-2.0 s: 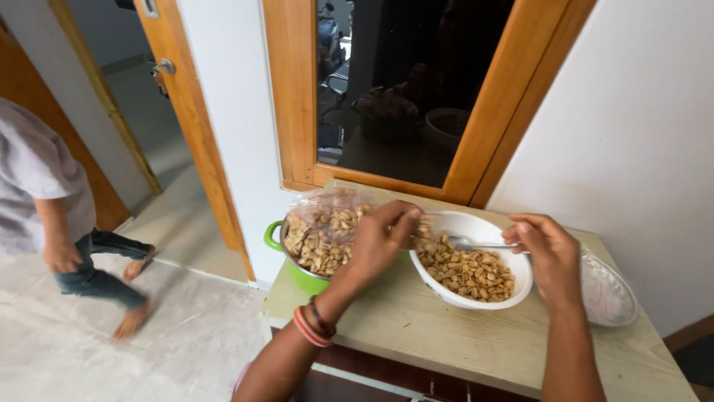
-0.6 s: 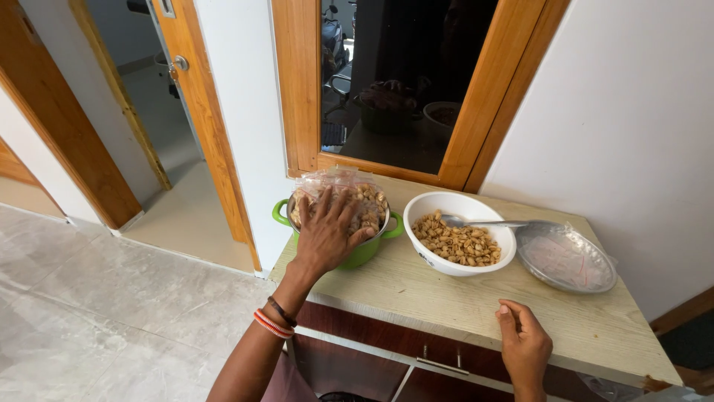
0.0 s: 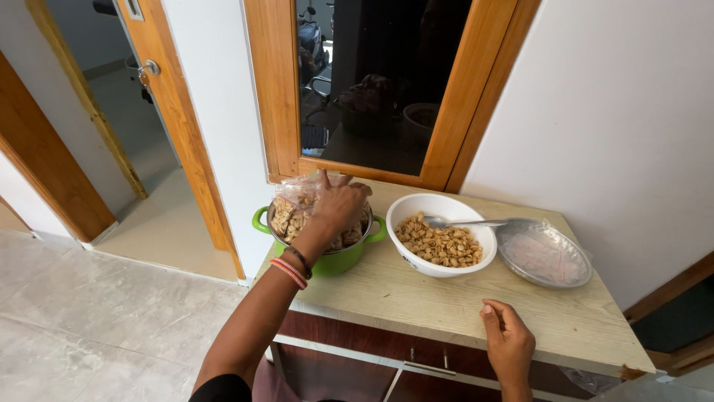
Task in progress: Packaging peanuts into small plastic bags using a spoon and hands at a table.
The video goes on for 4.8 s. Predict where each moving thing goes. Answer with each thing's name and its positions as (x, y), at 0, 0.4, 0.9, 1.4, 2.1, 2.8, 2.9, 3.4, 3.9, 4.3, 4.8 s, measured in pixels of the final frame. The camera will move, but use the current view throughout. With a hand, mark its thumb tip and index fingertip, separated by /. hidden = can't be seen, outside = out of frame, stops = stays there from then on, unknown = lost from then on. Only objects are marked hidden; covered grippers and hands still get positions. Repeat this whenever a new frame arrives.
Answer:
bunch of empty clear bags: (543, 256) (543, 256) (543, 256) (543, 256) (543, 256) (543, 256) (543, 256) (543, 256) (543, 256) (543, 256) (531, 243)
left hand: (350, 202)/(368, 196) (364, 188)/(368, 190) (358, 184)/(359, 190) (356, 204)/(356, 208) (384, 247)/(377, 208) (355, 221)/(340, 190) (355, 220)/(340, 189) (356, 218)/(337, 175) (363, 214)/(353, 190) stops
right hand: (487, 309)/(484, 304) (487, 309)/(485, 303) (486, 308)/(484, 303) (487, 309)/(484, 304) (487, 310)/(485, 304) (489, 310)/(487, 305) (489, 311)/(486, 306) (485, 311)/(483, 305) (487, 309)/(483, 305) (552, 246)/(556, 239) (534, 238)/(538, 228)

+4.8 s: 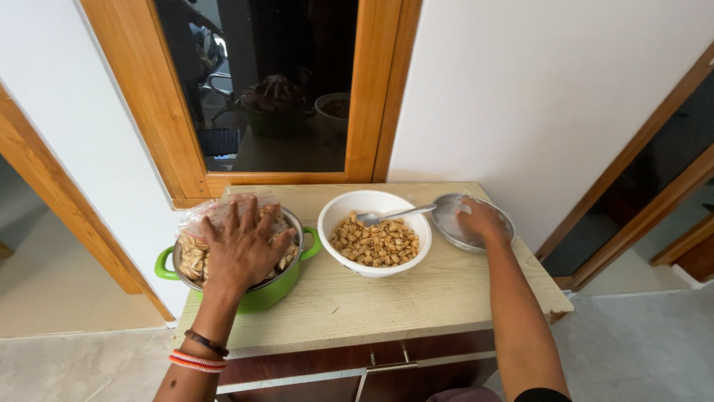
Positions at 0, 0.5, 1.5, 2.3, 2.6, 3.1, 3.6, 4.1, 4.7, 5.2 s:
small clear zip bag: hidden hidden hidden hidden hidden hidden (461, 210) (468, 212) (466, 215) (393, 189)
left hand: (294, 229)/(276, 207) (294, 227)/(277, 208) (297, 227)/(279, 206) (296, 228)/(278, 206) (298, 227)/(280, 207) (298, 200)/(276, 179) (390, 194)/(392, 179) (369, 187)/(375, 177) (370, 192)/(377, 186) (382, 201)/(378, 189)
right hand: (459, 210)/(461, 200) (482, 203)/(482, 196) (488, 195)/(486, 193) (450, 227)/(453, 213) (457, 229)/(455, 224) (456, 228)/(451, 223) (467, 208)/(465, 206) (480, 203)/(481, 193) (474, 211)/(470, 208) (403, 173)/(400, 172)

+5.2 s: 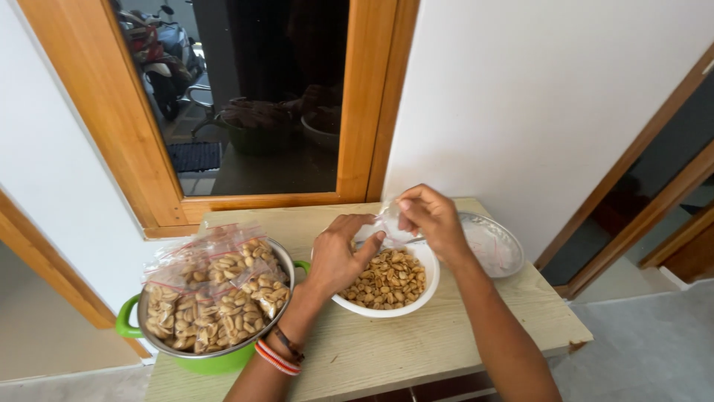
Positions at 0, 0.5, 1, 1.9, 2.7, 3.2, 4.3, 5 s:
small clear zip bag: (392, 221) (385, 226) (382, 228) (368, 236) (358, 236) (354, 247) (364, 225) (372, 235)
small clear zip bag: (394, 220) (388, 225) (388, 228) (461, 208) hidden hidden hidden hidden
left hand: (381, 236)/(375, 222) (368, 227)/(369, 229) (367, 227)/(370, 225) (359, 227)/(369, 220) (349, 223)/(353, 218) (348, 217)/(348, 208) (357, 227)/(355, 236) (361, 233)/(360, 237)
right hand: (403, 203)/(399, 201) (405, 206)/(401, 207) (396, 213)/(398, 204) (469, 204)/(469, 201) (358, 255)/(339, 211) (351, 262)/(348, 240) (366, 230)/(366, 231) (369, 227)/(365, 229)

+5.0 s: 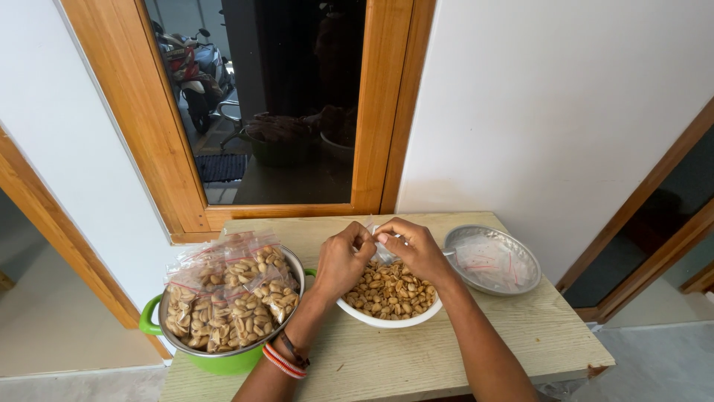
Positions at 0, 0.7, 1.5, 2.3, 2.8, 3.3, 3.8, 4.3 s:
left hand: (369, 243)/(368, 247) (371, 245)/(372, 248) (380, 233)/(366, 249) (374, 237)/(375, 246) (375, 239)/(374, 248) stops
right hand: (376, 236)/(372, 238) (383, 236)/(377, 212) (376, 246)/(373, 239) (387, 235)/(380, 236) (384, 239)/(380, 239) stops

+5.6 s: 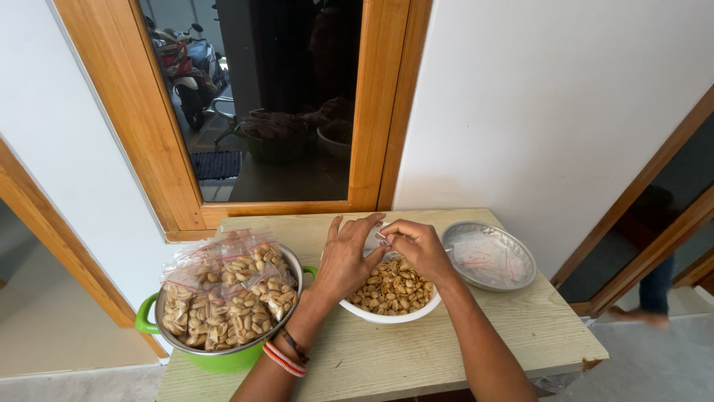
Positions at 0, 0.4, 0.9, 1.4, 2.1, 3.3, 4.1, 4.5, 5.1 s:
metal spoon: hidden hidden hidden hidden (401, 249) (407, 228) (414, 238) (430, 202) (402, 202)
left hand: (383, 251)/(383, 216) (382, 249)/(382, 219) (384, 251)/(386, 220) (381, 247)/(379, 215) (380, 242)/(372, 212) stops
right hand: (389, 236)/(379, 236) (378, 243)/(370, 238) (378, 240)/(380, 251) (390, 226)/(385, 228) (421, 253)/(421, 242) (425, 196)/(415, 209) (423, 202)/(419, 213) (457, 164)/(448, 176) (415, 168)/(408, 184)

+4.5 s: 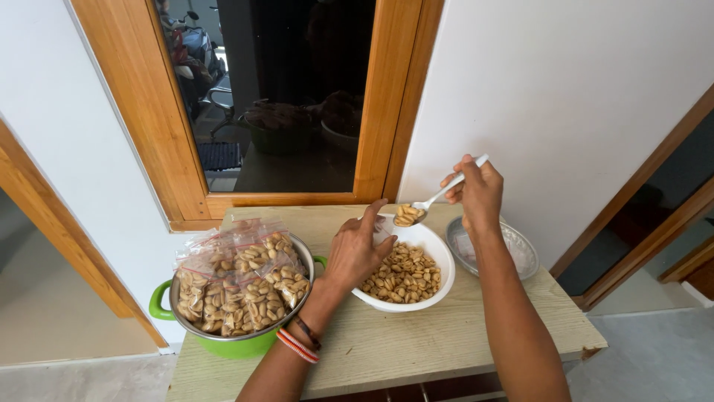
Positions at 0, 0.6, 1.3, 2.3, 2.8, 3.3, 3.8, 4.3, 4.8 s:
metal spoon: (438, 194) (415, 192) (431, 243) (434, 191) (424, 220) (418, 244) hidden hidden hidden
small clear zip bag: (384, 229) (383, 226) (384, 237) (387, 225) (383, 235) (384, 248) (382, 241) (384, 228) (383, 232)
left hand: (391, 242)/(383, 201) (391, 243)/(383, 202) (396, 240)/(391, 225) (393, 243)/(389, 209) (394, 243)/(391, 229) (389, 239)/(375, 241) (387, 237)/(381, 233) (385, 228)/(375, 219) (369, 220)/(372, 215)
right hand: (466, 157)/(457, 168) (429, 159)/(421, 175) (431, 206)/(429, 218) (457, 160)/(446, 167) (450, 202)/(441, 206) (452, 219)/(457, 214) (378, 251)/(379, 242) (385, 231)/(390, 230) (392, 223)/(391, 220)

